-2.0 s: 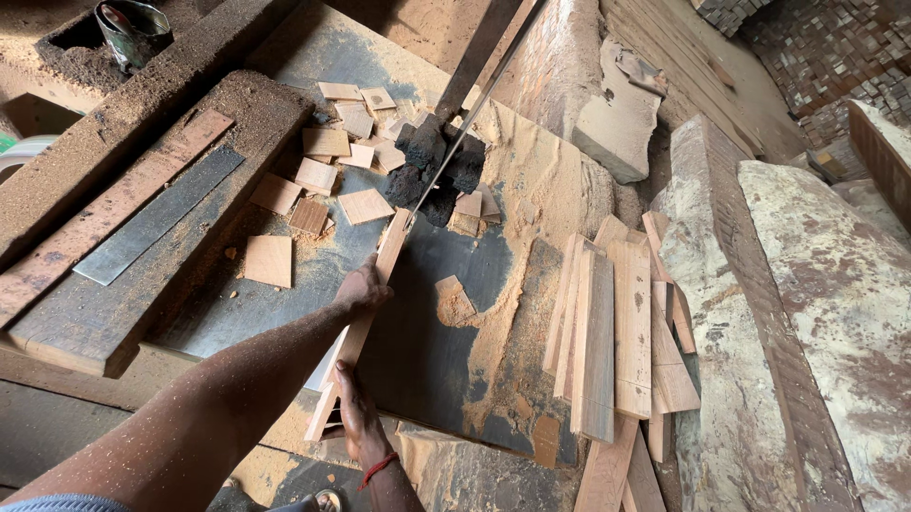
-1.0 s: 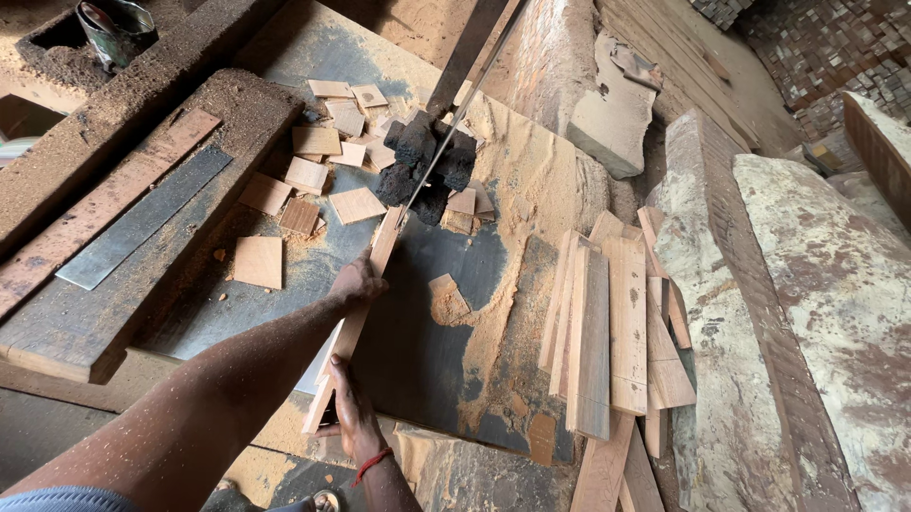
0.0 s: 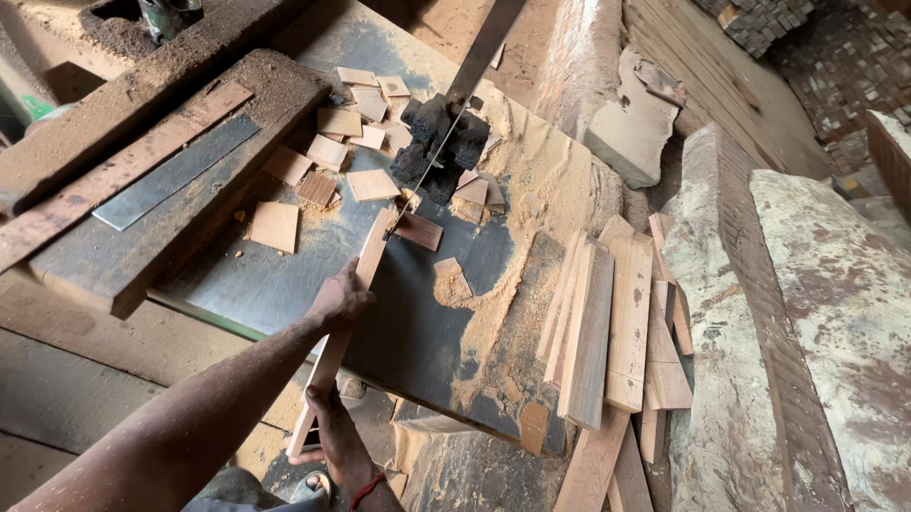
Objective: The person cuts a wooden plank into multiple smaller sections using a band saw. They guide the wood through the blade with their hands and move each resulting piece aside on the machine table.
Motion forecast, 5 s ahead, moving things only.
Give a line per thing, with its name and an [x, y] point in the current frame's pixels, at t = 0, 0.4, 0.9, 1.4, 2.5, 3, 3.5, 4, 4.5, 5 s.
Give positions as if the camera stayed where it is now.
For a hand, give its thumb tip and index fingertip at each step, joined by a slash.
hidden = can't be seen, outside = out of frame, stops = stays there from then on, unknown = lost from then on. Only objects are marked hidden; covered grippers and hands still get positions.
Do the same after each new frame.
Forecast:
pinkish wooden plank with notched ends: [339, 333] [342, 353] [324, 351] [324, 356] [345, 319] [344, 319] [345, 315] [344, 314] stops
left hand: [374, 296]/[356, 256] [320, 359]/[330, 381] [331, 362]/[309, 351] [361, 312]/[350, 269] [377, 285]/[365, 241] [379, 284]/[367, 240] [373, 282]/[364, 240] [373, 277]/[364, 237] [376, 278]/[366, 235] [377, 274]/[367, 231]
right hand: [315, 389]/[325, 384] [327, 419]/[327, 410] [303, 425]/[320, 405] [293, 411]/[290, 406] [325, 362]/[312, 365] [326, 361]/[315, 363] [325, 363]/[323, 366] [322, 359]/[324, 360] [322, 351]/[309, 360] [325, 345]/[304, 358]

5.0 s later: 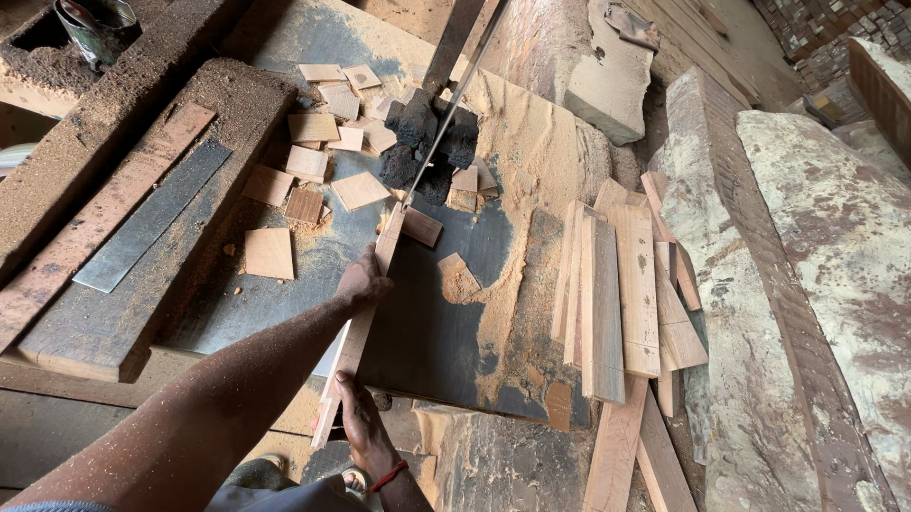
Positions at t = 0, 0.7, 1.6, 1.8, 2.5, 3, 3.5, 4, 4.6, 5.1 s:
pinkish wooden plank with notched ends: [359, 326] [359, 323] [360, 316] [361, 314] [361, 312] [360, 312] [359, 309] [359, 305] [355, 317] [321, 378]
left hand: [384, 285]/[366, 241] [388, 283]/[367, 239] [388, 274]/[368, 233] [390, 275]/[369, 232] [389, 269]/[368, 230] [388, 267]/[369, 228] [386, 265]/[367, 223] [384, 261]/[367, 223] [384, 271]/[364, 236] [362, 333]/[318, 285]
right hand: [346, 371]/[325, 384] [348, 368]/[326, 391] [348, 362]/[337, 361] [347, 363]/[341, 360] [353, 355]/[337, 364] [352, 353]/[343, 356] [351, 352]/[351, 350] [350, 345]/[351, 348] [349, 365]/[353, 366] [311, 482]/[313, 464]

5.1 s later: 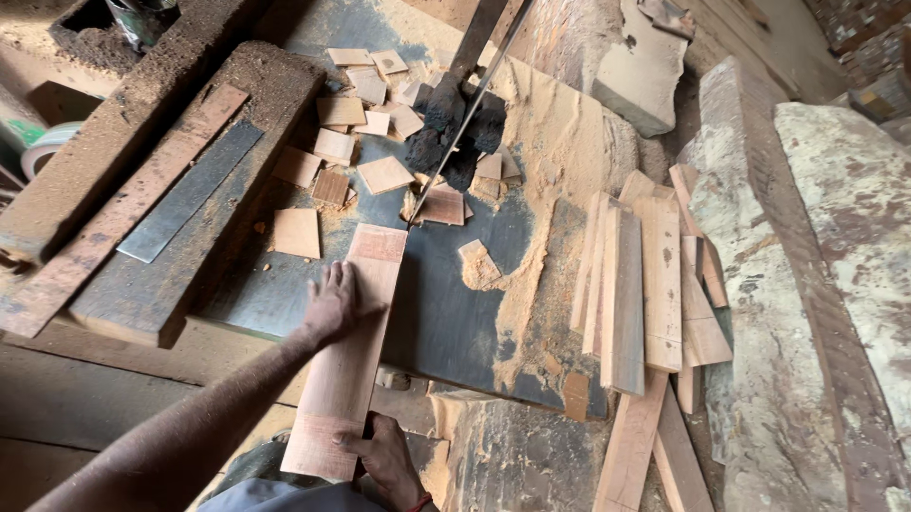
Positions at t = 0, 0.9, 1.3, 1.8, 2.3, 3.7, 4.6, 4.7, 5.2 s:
pinkish wooden plank with notched ends: [346, 346] [366, 334] [388, 316] [392, 305] [398, 291] [592, 429] hidden hidden hidden
pale grey-tan wooden plank: [622, 299] [622, 299] [622, 299] [622, 299] [622, 299] [622, 299] [622, 279] [619, 278] [594, 332]
left hand: [385, 306]/[343, 258] [401, 295]/[378, 264] [423, 274]/[394, 247] [420, 269]/[397, 252] [418, 257]/[425, 259] [372, 361]/[386, 372] [340, 410]/[333, 406] [336, 415]/[329, 411] [334, 438]/[331, 432]
right hand: [336, 439]/[337, 424] [310, 403]/[379, 354] [359, 371]/[406, 332] [372, 365]/[411, 329] [379, 340]/[418, 303] [550, 389]/[565, 377] [567, 299]/[603, 282] [585, 316]/[629, 301] [586, 371]/[609, 357]

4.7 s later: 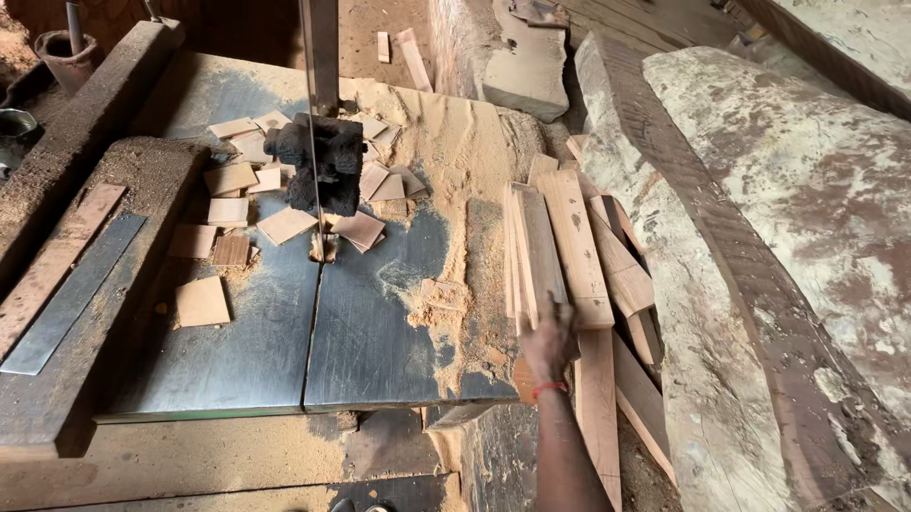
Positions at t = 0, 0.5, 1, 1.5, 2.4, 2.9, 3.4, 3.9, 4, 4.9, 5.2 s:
pale grey-tan wooden plank: [544, 270] [529, 332] [335, 422] [267, 405] [279, 374] [281, 367] [280, 365] [282, 361] stops
left hand: [296, 488]/[291, 487] outside/[294, 508] [332, 384]/[318, 359] [303, 361]/[274, 322] [306, 339]/[284, 296] [307, 334]/[284, 291] [306, 333]/[284, 290] [307, 327]/[283, 284] [306, 328]/[283, 284] [311, 322]/[287, 280] [311, 321]/[289, 280]
right hand: [519, 315]/[555, 288] [521, 368]/[548, 348] outside/[351, 448] [252, 486]/[274, 446] [280, 430]/[290, 421] [284, 422]/[289, 416] [282, 419]/[290, 413] [282, 413]/[293, 409] [282, 412]/[290, 407] [289, 405]/[297, 403] [291, 401]/[298, 399]

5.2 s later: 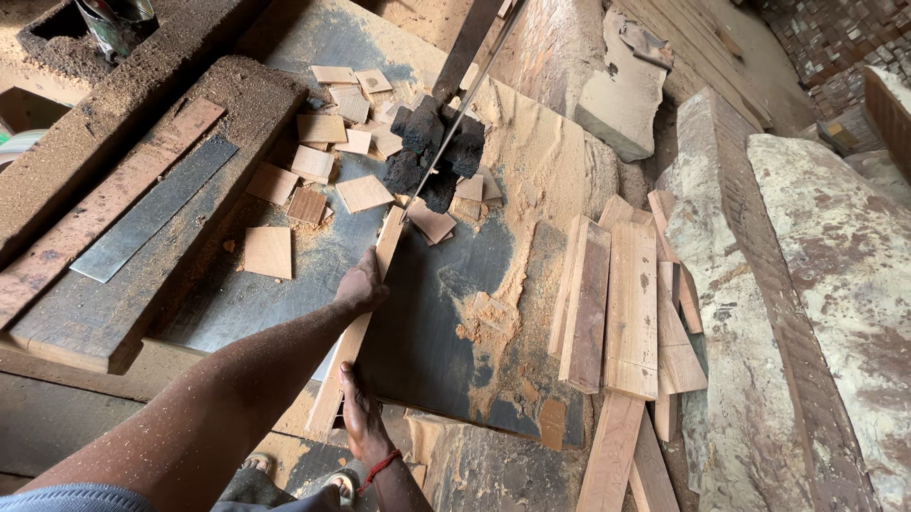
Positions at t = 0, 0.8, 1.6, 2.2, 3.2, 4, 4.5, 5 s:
pale grey-tan wooden plank: [356, 321] [358, 315] [352, 329] [343, 368] [341, 360] [348, 347] stops
left hand: [378, 290]/[366, 243] [377, 286]/[367, 240] [374, 293]/[359, 249] [363, 321]/[337, 303] [369, 325]/[354, 277] [373, 316]/[356, 269] stops
right hand: [352, 368]/[350, 363] [351, 365]/[356, 365] [346, 378]/[350, 377] [327, 441]/[310, 421] [320, 406]/[333, 390] [334, 393]/[333, 383] [336, 390]/[338, 383] [337, 385]/[337, 384]

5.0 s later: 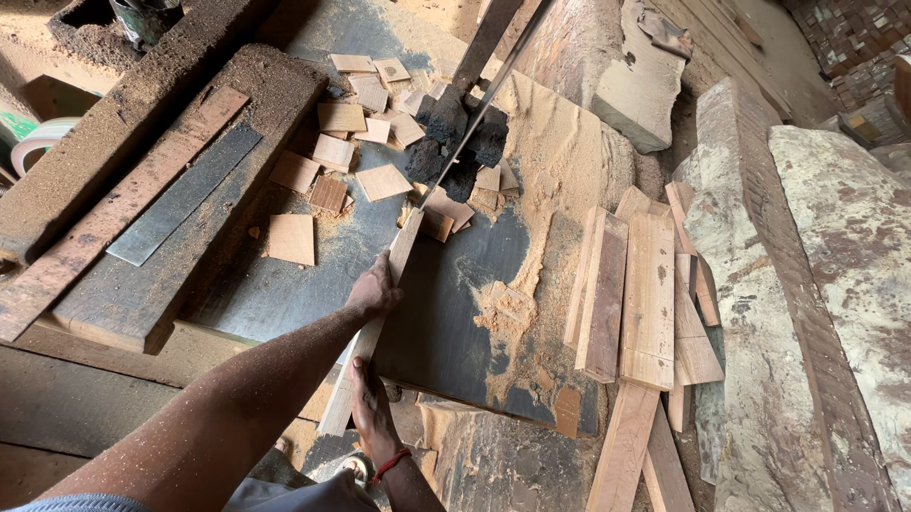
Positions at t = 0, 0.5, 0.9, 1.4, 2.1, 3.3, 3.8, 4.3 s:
pale grey-tan wooden plank: [370, 323] [370, 319] [372, 315] [373, 312] [375, 306] [378, 293] [374, 301] [354, 342]
left hand: [395, 292]/[380, 248] [395, 289]/[382, 244] [397, 285]/[384, 241] [398, 283]/[384, 238] [401, 279]/[385, 235] [403, 265]/[388, 225] [397, 272]/[383, 234] [381, 299]/[356, 253]
right hand: [360, 363]/[358, 363] [362, 360]/[363, 357] [363, 354]/[365, 351] [365, 349]/[369, 347] [366, 347]/[368, 346] [369, 341]/[366, 339] [367, 353]/[367, 355] [348, 427]/[334, 430]

